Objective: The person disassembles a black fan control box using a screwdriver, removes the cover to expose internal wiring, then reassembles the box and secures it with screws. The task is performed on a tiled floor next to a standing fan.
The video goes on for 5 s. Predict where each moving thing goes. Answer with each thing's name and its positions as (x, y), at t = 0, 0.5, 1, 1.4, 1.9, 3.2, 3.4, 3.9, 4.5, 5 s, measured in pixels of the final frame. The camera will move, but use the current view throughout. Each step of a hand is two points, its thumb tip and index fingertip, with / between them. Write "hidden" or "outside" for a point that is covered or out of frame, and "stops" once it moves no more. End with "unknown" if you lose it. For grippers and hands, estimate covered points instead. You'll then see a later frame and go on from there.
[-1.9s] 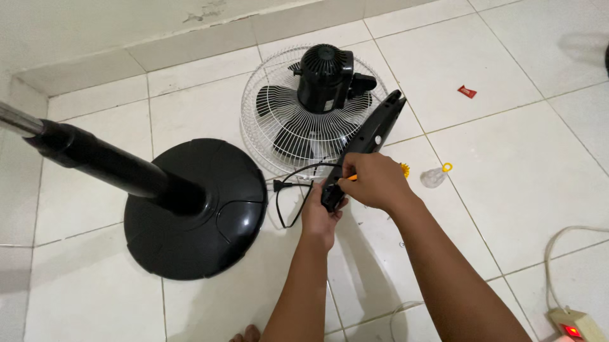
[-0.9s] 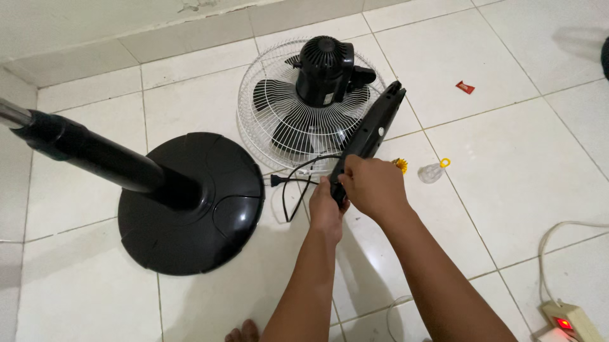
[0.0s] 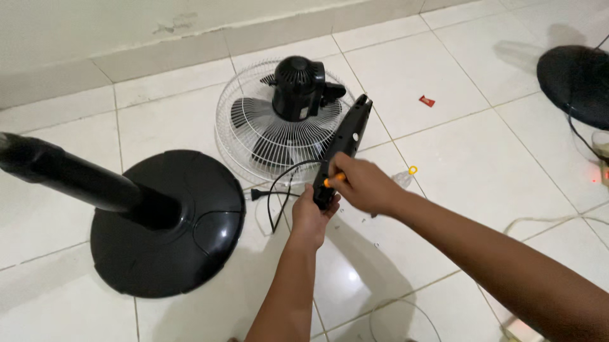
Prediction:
orange and black screwdriver: (334, 180) (340, 179) (343, 181) (348, 179) (344, 180) (352, 179) (346, 183) (350, 178) stops
left hand: (306, 184)/(326, 186) (313, 181)/(328, 182) (316, 181)/(331, 182) stops
right hand: (327, 182)/(335, 173) (344, 174)/(350, 170) (350, 178)/(353, 170) (348, 180)/(350, 167) (352, 177)/(351, 168) (353, 182)/(352, 168) (351, 180)/(353, 171) (350, 177)/(354, 169) (352, 183)/(359, 177) (350, 187)/(353, 170)

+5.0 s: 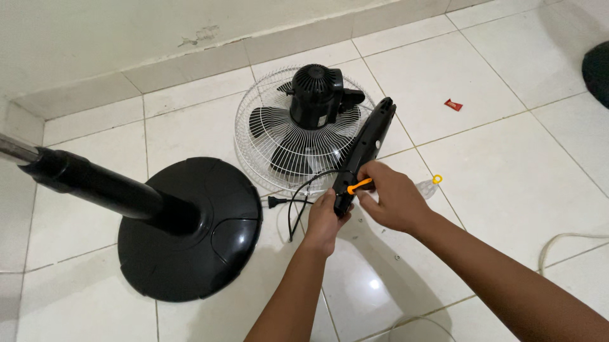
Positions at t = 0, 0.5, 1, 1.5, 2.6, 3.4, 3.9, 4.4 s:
black fan control box: (364, 150) (365, 150) (366, 149) (365, 151) (370, 129) (365, 126) (368, 125) (369, 130)
orange and black screwdriver: (359, 185) (359, 188) (357, 189) (362, 186) (381, 158) stops
left hand: (329, 191)/(343, 191) (331, 190)/(344, 191) (331, 191)/(344, 192) (330, 191)/(345, 192) (349, 163)/(353, 155) (349, 158)/(355, 155) (347, 161)/(353, 153) (348, 163)/(350, 154)
right hand: (359, 195)/(362, 178) (362, 194)/(359, 180) (362, 189)/(365, 176) (370, 189)/(371, 182) (387, 151)/(384, 163) (388, 145)/(383, 157) (385, 152)/(379, 154) (383, 149)/(383, 159)

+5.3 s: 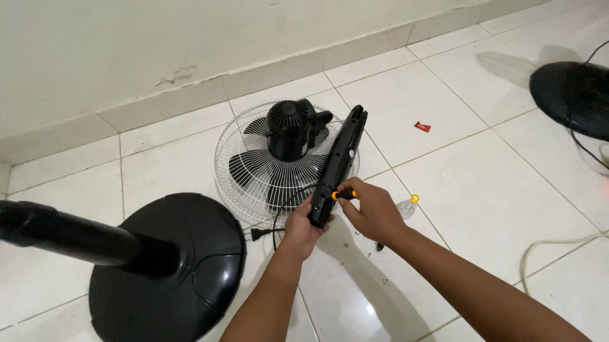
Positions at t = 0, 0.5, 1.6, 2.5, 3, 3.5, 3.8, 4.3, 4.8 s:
orange and black screwdriver: (344, 195) (338, 200) (343, 189) (362, 181) (352, 183) (354, 179) (355, 178) (351, 185) (350, 188)
left hand: (307, 205)/(319, 191) (307, 206)/(319, 194) (309, 200)/(319, 190) (324, 194)/(328, 183) (324, 200)/(332, 188) (321, 201)/(330, 192) (325, 197)/(334, 190) (323, 204)/(332, 193) (322, 205)/(332, 196)
right hand: (339, 200)/(341, 188) (341, 210)/(340, 197) (343, 184)/(345, 188) (364, 179)/(365, 176) (359, 178)/(361, 182) (353, 180)/(352, 166) (353, 177)/(352, 163) (351, 177)/(355, 173) (353, 181)/(362, 173)

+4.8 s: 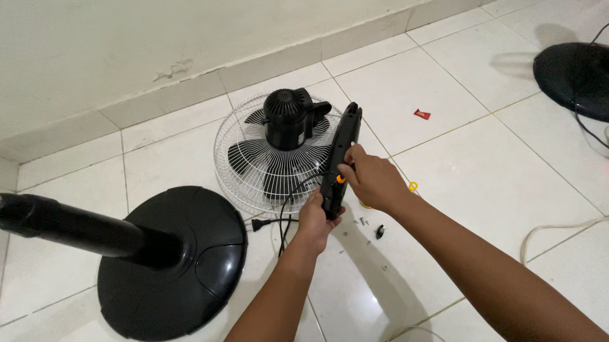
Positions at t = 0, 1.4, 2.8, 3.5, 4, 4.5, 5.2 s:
black fan control box: (341, 156) (338, 157) (338, 159) (339, 159) (342, 162) (337, 167) (339, 173)
orange and black screwdriver: (342, 178) (338, 182) (342, 178) (340, 184) (365, 184) (340, 204) (363, 222)
left hand: (316, 196)/(326, 186) (314, 198)/(324, 189) (313, 198)/(325, 189) (313, 198)/(323, 190) (319, 195)/(334, 198) (331, 220)/(308, 188) (306, 200)/(322, 196)
right hand: (345, 170)/(354, 163) (344, 179)/(353, 177) (343, 185)/(345, 169) (346, 180)/(348, 180) (363, 191)/(360, 189) (334, 203)/(321, 200) (359, 220)/(349, 224)

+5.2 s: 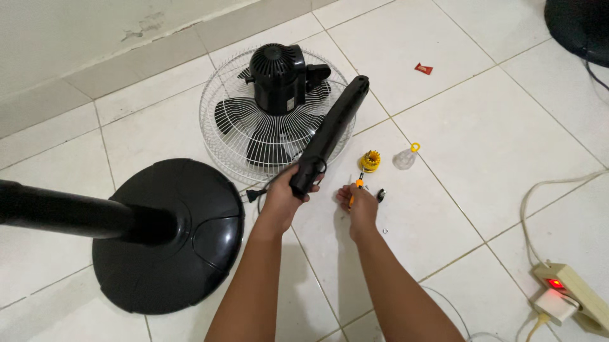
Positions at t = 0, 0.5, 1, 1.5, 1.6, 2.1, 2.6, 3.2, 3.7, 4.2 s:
black fan control box: (330, 136) (317, 137) (319, 131) (319, 130) (320, 130) (317, 131) (316, 130) (316, 128) (319, 129) (314, 126)
orange and black screwdriver: (358, 186) (348, 176) (329, 174) (314, 179) (312, 179) (313, 180) (313, 176) (312, 174) (304, 174) (305, 173)
left hand: (295, 168)/(313, 163) (276, 176)/(298, 171) (271, 162)/(296, 165) (272, 163)/(293, 165) (273, 162)/(294, 167) (270, 165)/(292, 168) (269, 160)/(290, 164) (265, 163)/(284, 164) (271, 161)/(288, 163) (270, 159)/(286, 163)
right hand: (354, 185)/(343, 189) (338, 177)/(337, 180) (333, 179)/(334, 178) (316, 179)/(324, 179) (313, 177)/(323, 180) (318, 166)/(327, 169) (309, 171)/(317, 169) (300, 174)/(308, 173) (304, 166)/(308, 166) (307, 162)/(314, 168)

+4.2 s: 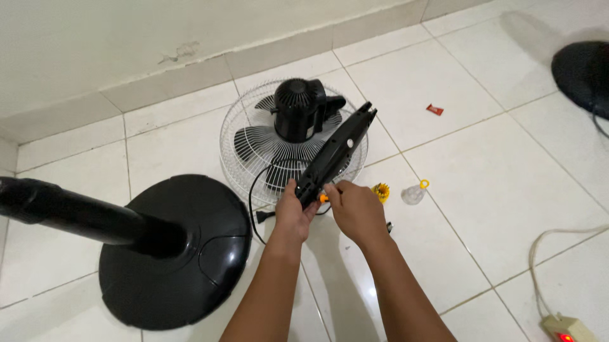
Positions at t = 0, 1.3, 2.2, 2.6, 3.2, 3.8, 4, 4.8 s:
black fan control box: (335, 154) (341, 151) (341, 151) (342, 148) (344, 147) (346, 152) (345, 150) (351, 149)
orange and black screwdriver: (325, 198) (340, 191) (341, 200) (346, 198) (345, 202) (348, 207) (352, 203) (344, 204)
left hand: (290, 181)/(305, 186) (303, 180)/(323, 186) (303, 188)/(321, 191) (304, 189)/(323, 192) (307, 191)/(323, 194) (306, 194)/(324, 197) (306, 195)/(323, 197) (315, 195)/(327, 194)
right hand: (329, 187)/(335, 193) (344, 193)/(345, 183) (341, 202)/(341, 198) (348, 198)/(347, 196) (344, 200)/(346, 200) (351, 212)/(349, 205) (355, 208)/(353, 203) (347, 201)/(353, 205)

